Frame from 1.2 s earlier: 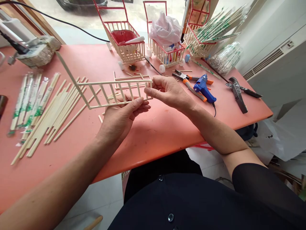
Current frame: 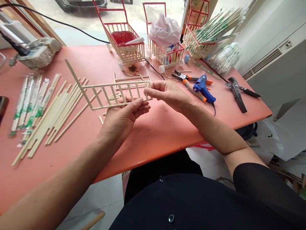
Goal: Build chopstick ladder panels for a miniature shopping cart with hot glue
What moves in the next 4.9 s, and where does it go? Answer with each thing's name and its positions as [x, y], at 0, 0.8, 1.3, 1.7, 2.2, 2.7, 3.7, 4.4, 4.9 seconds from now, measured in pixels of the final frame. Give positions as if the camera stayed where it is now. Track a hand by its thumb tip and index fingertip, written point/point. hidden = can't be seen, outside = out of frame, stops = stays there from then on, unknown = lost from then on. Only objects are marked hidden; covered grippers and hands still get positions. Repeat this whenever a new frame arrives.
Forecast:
chopstick ladder panel: [117, 95] [106, 95] [113, 99] [114, 99] [112, 94] [123, 94] [134, 97] stops
short chopstick rung: [146, 90] [139, 83] [140, 87] [141, 87] [144, 88] [164, 69] [144, 98] [137, 97] [135, 94]
left hand: [146, 98]/[141, 100] [140, 89]/[133, 94] [145, 93]/[140, 96] [148, 93]/[142, 98] [143, 95]/[137, 98] [145, 99]/[142, 103] [158, 104]/[142, 102] [146, 99]/[136, 100] [143, 92]/[135, 98]
right hand: [136, 88]/[149, 97] [139, 84]/[140, 88] [137, 88]/[141, 92] [139, 88]/[144, 94] [135, 88]/[150, 97] [152, 56]/[165, 75] [137, 100]/[149, 103] [191, 82]/[192, 79] [202, 93]/[203, 96]

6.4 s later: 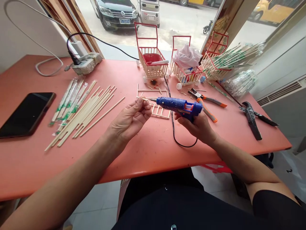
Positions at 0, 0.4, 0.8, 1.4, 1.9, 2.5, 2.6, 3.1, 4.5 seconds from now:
left hand: [144, 97]/[143, 101] [145, 98]/[143, 102] [147, 95]/[142, 102] [147, 95]/[143, 103] [148, 91]/[143, 103] [148, 92]/[142, 104] [148, 91]/[142, 104] [149, 94]/[143, 104] [149, 95]/[143, 105]

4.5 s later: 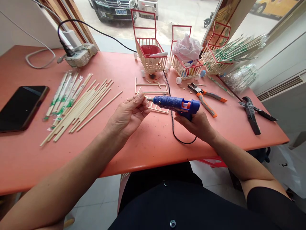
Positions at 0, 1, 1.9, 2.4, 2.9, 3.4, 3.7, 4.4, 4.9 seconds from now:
short chopstick rung: [144, 96] [145, 96] [145, 96] [153, 101] [151, 100] stops
blue hot glue gun: [176, 105] [178, 104] [180, 102] [185, 100] [181, 102] stops
left hand: [147, 88]/[142, 98] [149, 89]/[143, 100] [152, 89]/[145, 102] [154, 104]/[152, 106] [154, 103]/[153, 107] [150, 103]/[150, 107] stops
right hand: [171, 117]/[174, 115] [172, 116]/[176, 114] [174, 114]/[177, 113] [179, 111]/[182, 116] [175, 115]/[182, 118] stops

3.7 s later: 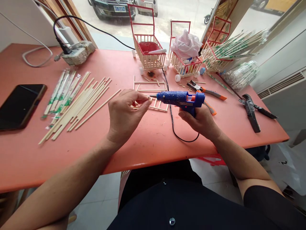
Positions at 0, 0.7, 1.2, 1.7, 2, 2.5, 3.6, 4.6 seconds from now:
short chopstick rung: [150, 98] [150, 98] [149, 98] [151, 100] [143, 91] [134, 87] [160, 111] [166, 110]
blue hot glue gun: [181, 100] [181, 99] [179, 101] [181, 100] [168, 112] [209, 98] [215, 102] [215, 102]
left hand: [148, 100]/[147, 104] [148, 102]/[148, 106] [147, 101]/[147, 105] [149, 101]/[149, 107] [143, 92]/[141, 95] [141, 87]/[135, 89] [169, 109]/[156, 113] [166, 114]/[156, 113]
right hand: [175, 112]/[179, 115] [174, 112]/[179, 115] [173, 113]/[179, 116] [174, 112]/[179, 112] [170, 121]/[168, 111] [202, 103]/[209, 99] [162, 108]/[164, 111] [162, 113]/[167, 113]

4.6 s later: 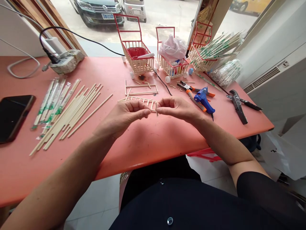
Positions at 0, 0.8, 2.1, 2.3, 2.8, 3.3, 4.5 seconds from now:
short chopstick rung: [156, 109] [164, 102] [162, 98] stops
left hand: [156, 113]/[147, 113] [145, 100]/[146, 102] [145, 92]/[147, 99] [145, 93]/[148, 99] [145, 93]/[147, 99] [145, 92]/[146, 98] [144, 93]/[144, 101]
right hand: [152, 113]/[158, 113] [161, 102]/[166, 104] [162, 99]/[164, 102] stops

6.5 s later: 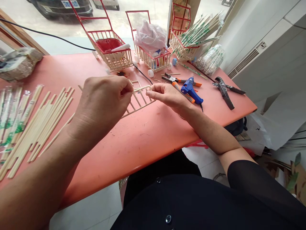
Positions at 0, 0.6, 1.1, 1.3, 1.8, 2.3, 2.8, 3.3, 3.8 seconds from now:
chopstick ladder panel: [129, 103] [129, 101] [129, 102] [129, 102] [126, 99] [126, 95] [128, 97] stops
left hand: [128, 89]/[131, 97] [130, 87]/[131, 94] [130, 89]/[131, 95] [130, 88]/[132, 95] [126, 85]/[128, 89] [125, 81]/[130, 87] [132, 82]/[131, 91] [133, 83]/[132, 93] [130, 83]/[131, 90]
right hand: [137, 94]/[150, 97] [142, 92]/[150, 96] [140, 96]/[151, 99] [140, 96]/[152, 99] [144, 91]/[148, 92] [144, 90]/[150, 90] [141, 94]/[152, 95] [140, 94]/[156, 96] [142, 91]/[151, 93]

